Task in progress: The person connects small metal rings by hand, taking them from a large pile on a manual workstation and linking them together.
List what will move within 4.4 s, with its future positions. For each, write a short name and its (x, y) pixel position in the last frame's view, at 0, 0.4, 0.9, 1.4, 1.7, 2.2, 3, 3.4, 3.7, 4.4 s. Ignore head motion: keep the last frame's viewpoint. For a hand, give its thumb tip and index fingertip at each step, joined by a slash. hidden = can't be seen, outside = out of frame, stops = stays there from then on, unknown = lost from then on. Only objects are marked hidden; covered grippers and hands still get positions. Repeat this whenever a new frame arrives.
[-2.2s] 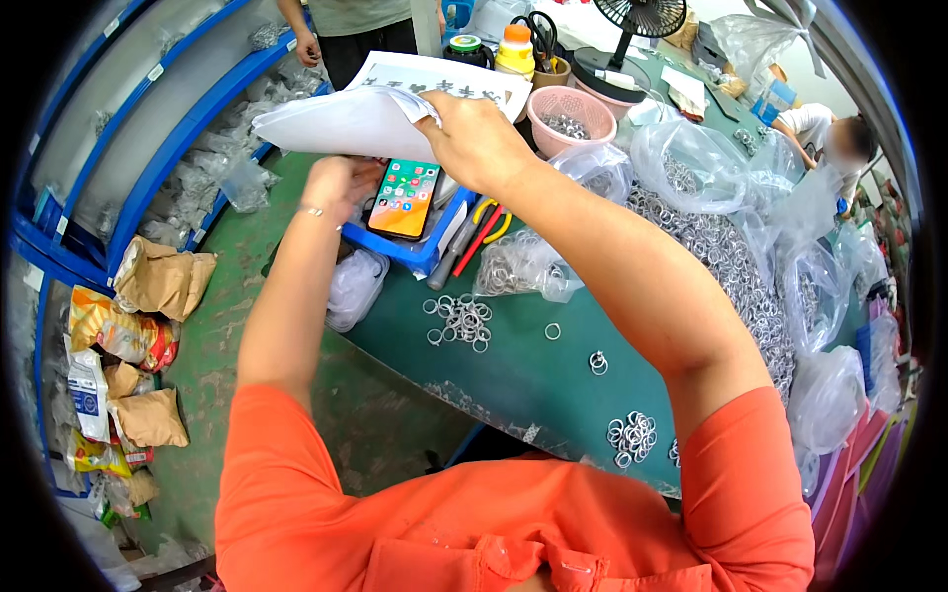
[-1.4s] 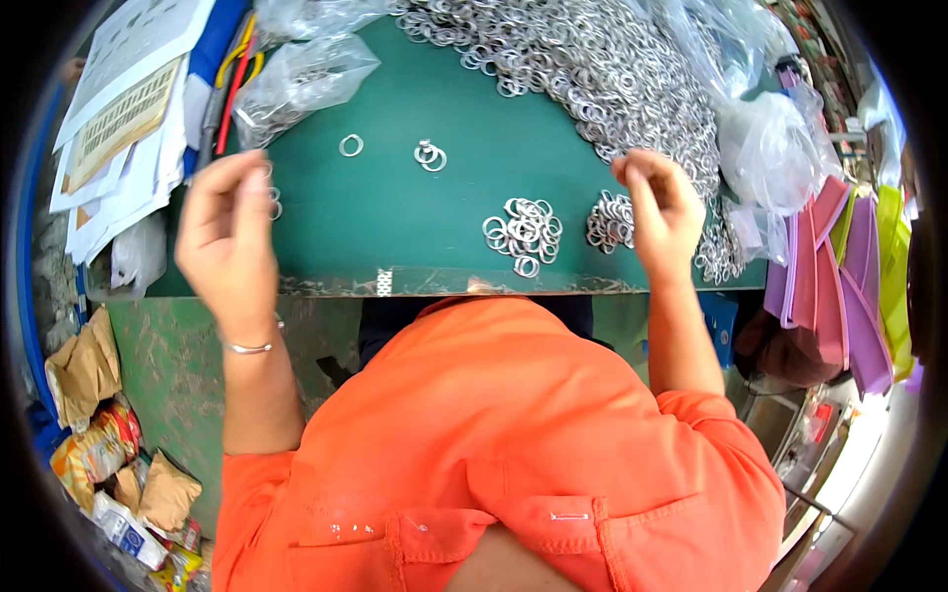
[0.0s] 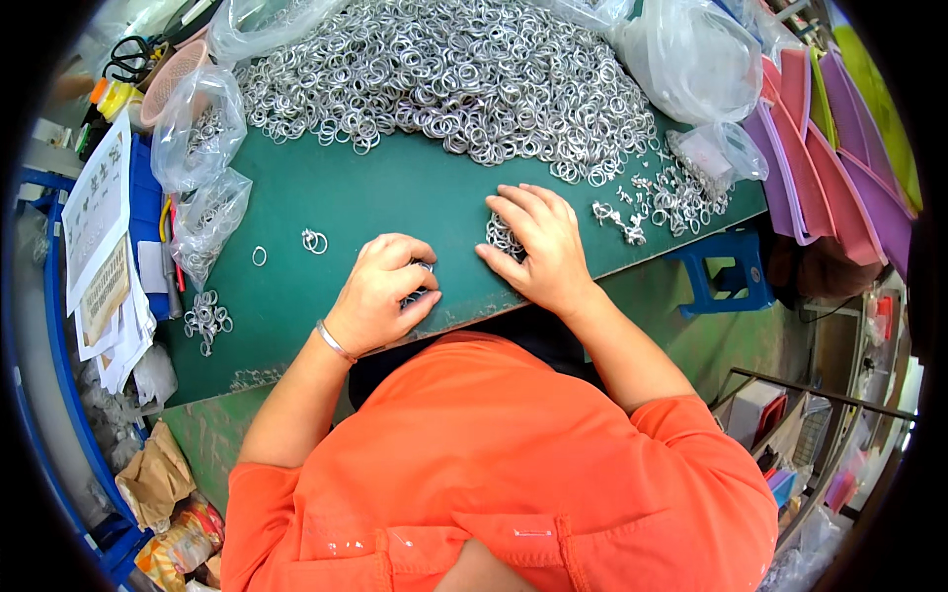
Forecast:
small silver ring: hidden (590, 123) (574, 128) (534, 168) (504, 204) (498, 235) hidden hidden hidden hidden
small silver ring: hidden hidden hidden hidden hidden hidden (476, 134) (483, 167) (499, 206) hidden
small silver ring: hidden hidden hidden hidden hidden hidden (435, 123) (416, 138) (432, 149) (441, 168)
left hand: (430, 296)/(428, 287) (431, 291)/(428, 285) (427, 293)/(426, 285) (449, 239)/(448, 227) (500, 224)/(495, 195) (489, 238)/(491, 230) (427, 126)/(426, 118) (412, 149)/(410, 126) (423, 160)/(405, 105) (427, 176)/(391, 111)
right hand: (486, 246)/(496, 205) (595, 123)/(589, 114) (571, 128)/(578, 105) (536, 171)/(564, 131) (513, 204)/(531, 172) (516, 178)/(515, 169) (478, 142)/(491, 105) (494, 175)/(483, 161) (528, 218)/(509, 208) (452, 182)/(464, 145)

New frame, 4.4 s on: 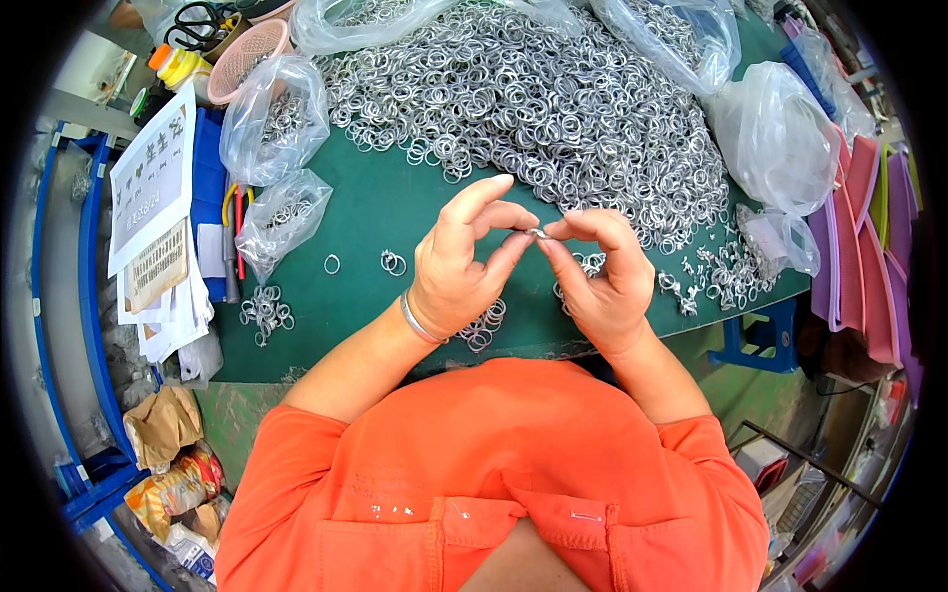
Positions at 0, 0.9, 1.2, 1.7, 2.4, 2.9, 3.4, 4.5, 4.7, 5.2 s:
small silver ring: hidden hidden hidden (460, 183) (439, 214) (454, 217) (432, 202) (509, 238) (495, 226) hidden
left hand: (519, 232)/(502, 172) (275, 200)/(275, 192) (449, 157)/(438, 137) (457, 181)/(457, 169) (434, 213)/(436, 183) (445, 217)/(416, 170) (428, 203)/(431, 181) (507, 242)/(504, 215) (490, 225)/(491, 211) (320, 64)/(325, 50)
right hand: (542, 243)/(565, 218) (570, 254)/(569, 243) (564, 254)/(564, 243) (549, 254)/(547, 245) (499, 202)/(496, 193) (506, 213)/(497, 203) (516, 225)/(507, 214) (511, 237)/(501, 231) (521, 240)/(508, 225) (543, 244)/(532, 233)

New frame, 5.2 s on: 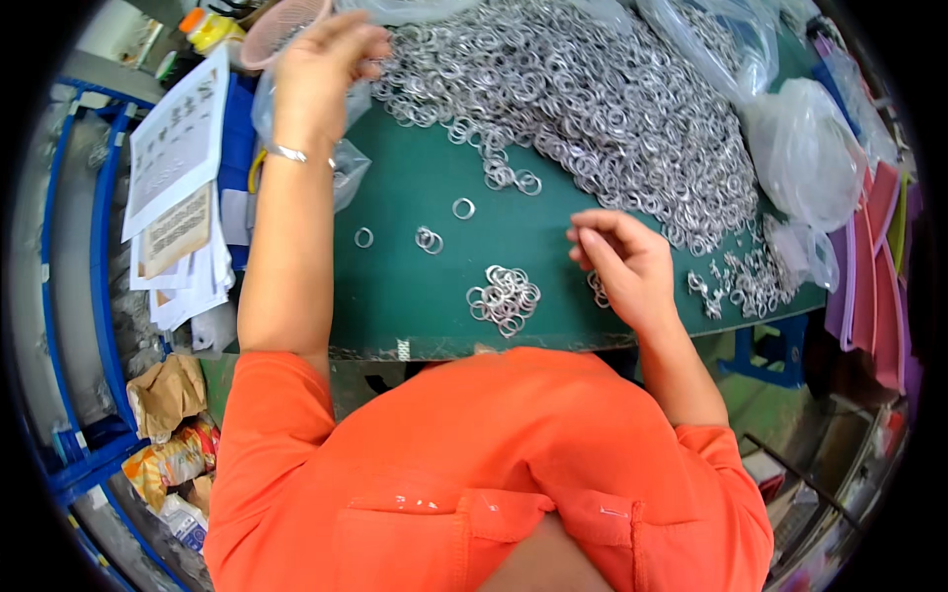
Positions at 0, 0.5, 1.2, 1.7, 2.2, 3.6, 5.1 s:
small silver ring: (529, 184) (532, 190) (551, 213) (545, 223) hidden hidden hidden
small silver ring: (464, 209) (464, 209) (464, 209) (464, 209) (464, 209) hidden (541, 221)
small silver ring: hidden hidden hidden hidden (523, 238) (634, 260) hidden
left hand: (370, 31)/(374, 19) (504, 202)/(503, 179) (532, 218)/(537, 201) (541, 232)/(545, 208) (333, 118)/(333, 106) (486, 181)/(491, 176) (521, 224)/(531, 210)
right hand: (584, 234)/(574, 221) (540, 198)/(539, 190) (553, 216)/(545, 208) (555, 219)/(541, 221) (570, 224)/(558, 216) (649, 268)/(641, 258) (614, 275)/(609, 266)

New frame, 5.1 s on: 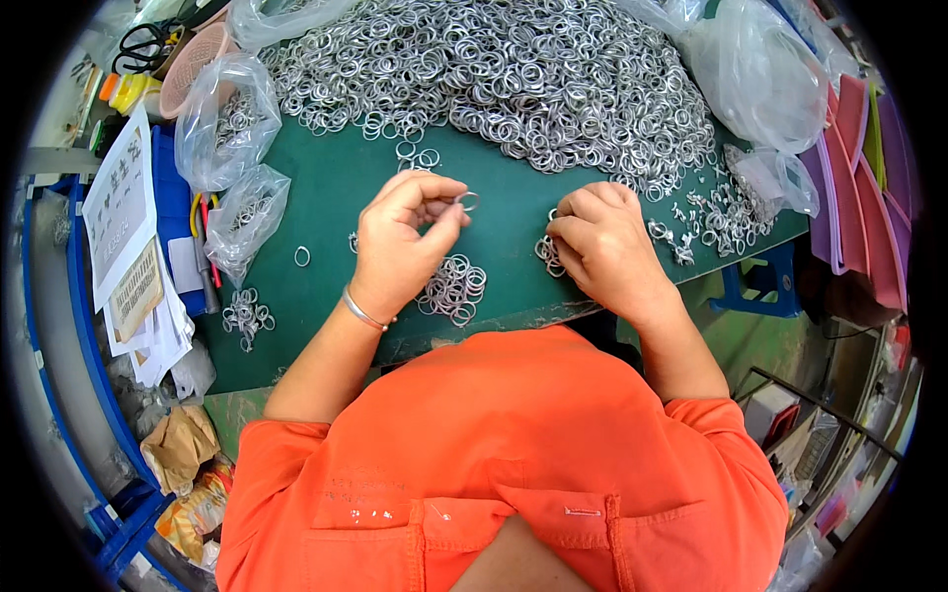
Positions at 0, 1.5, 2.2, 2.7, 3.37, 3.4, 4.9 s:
small silver ring: hidden (503, 229) (574, 226) hidden hidden hidden hidden
small silver ring: hidden hidden (441, 163) (474, 175) (524, 202) (524, 203) hidden
left hand: (453, 207)/(459, 190) (498, 240)/(494, 225) (442, 171)/(431, 154) (466, 180)/(463, 169) (415, 179)/(415, 169) (416, 178)/(416, 170) (451, 218)/(454, 209)
right hand: (565, 239)/(557, 231) (511, 235)/(517, 224) (587, 239)/(579, 231) (485, 195)/(483, 177) (533, 209)/(526, 198) (534, 210)/(528, 198) (520, 253)/(517, 234)

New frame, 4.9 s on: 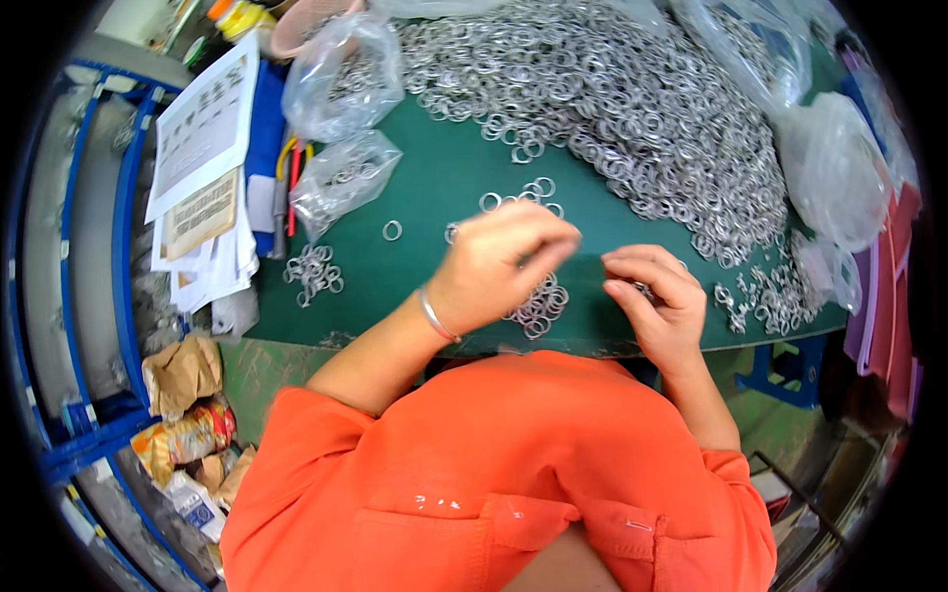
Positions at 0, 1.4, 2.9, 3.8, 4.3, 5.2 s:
small silver ring: hidden hidden hidden (524, 204) (535, 212) (594, 262)
left hand: (557, 236)/(564, 229) (553, 247)/(547, 236) (502, 214)/(502, 197) (516, 202)/(515, 192) (533, 207)/(534, 197) (588, 258)/(590, 231)
right hand: (606, 284)/(610, 267) (568, 259)/(572, 245) (566, 254)/(562, 247) (580, 255)/(583, 243) (592, 258)/(593, 251) (594, 278)/(605, 263)

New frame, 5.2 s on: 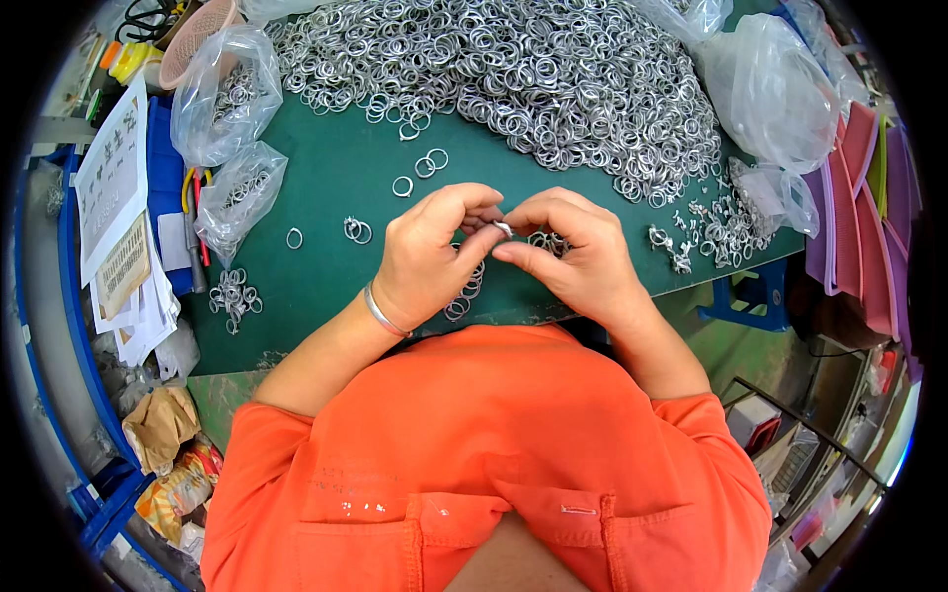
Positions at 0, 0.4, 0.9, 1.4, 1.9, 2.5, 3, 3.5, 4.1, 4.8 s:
small silver ring: (502, 228) (522, 224) (579, 215) hidden hidden hidden hidden hidden hidden hidden
small silver ring: hidden hidden (429, 182) (513, 222) (540, 219) (527, 226) hidden hidden hidden hidden
small silver ring: hidden hidden hidden hidden hidden (439, 185) (351, 159) hidden hidden hidden
small silver ring: hidden hidden hidden hidden hidden hidden (442, 185) (442, 185) (505, 212) (593, 221)
left hand: (496, 224)/(491, 196) (432, 182)/(432, 155) (438, 184)/(437, 172) (500, 229)/(497, 196) (431, 178)/(437, 158) (431, 180)/(437, 164) (343, 163)/(347, 154) (431, 178)/(422, 167) (419, 191)/(428, 166) (441, 197)/(446, 186)
right hand: (504, 245)/(514, 227) (527, 228)/(529, 186) (587, 217)/(585, 204) (522, 226)/(520, 205) (538, 213)/(525, 203) (527, 218)/(520, 208) (503, 219)/(490, 205) (516, 211)/(503, 201) (508, 203)/(499, 191) (602, 229)/(599, 220)

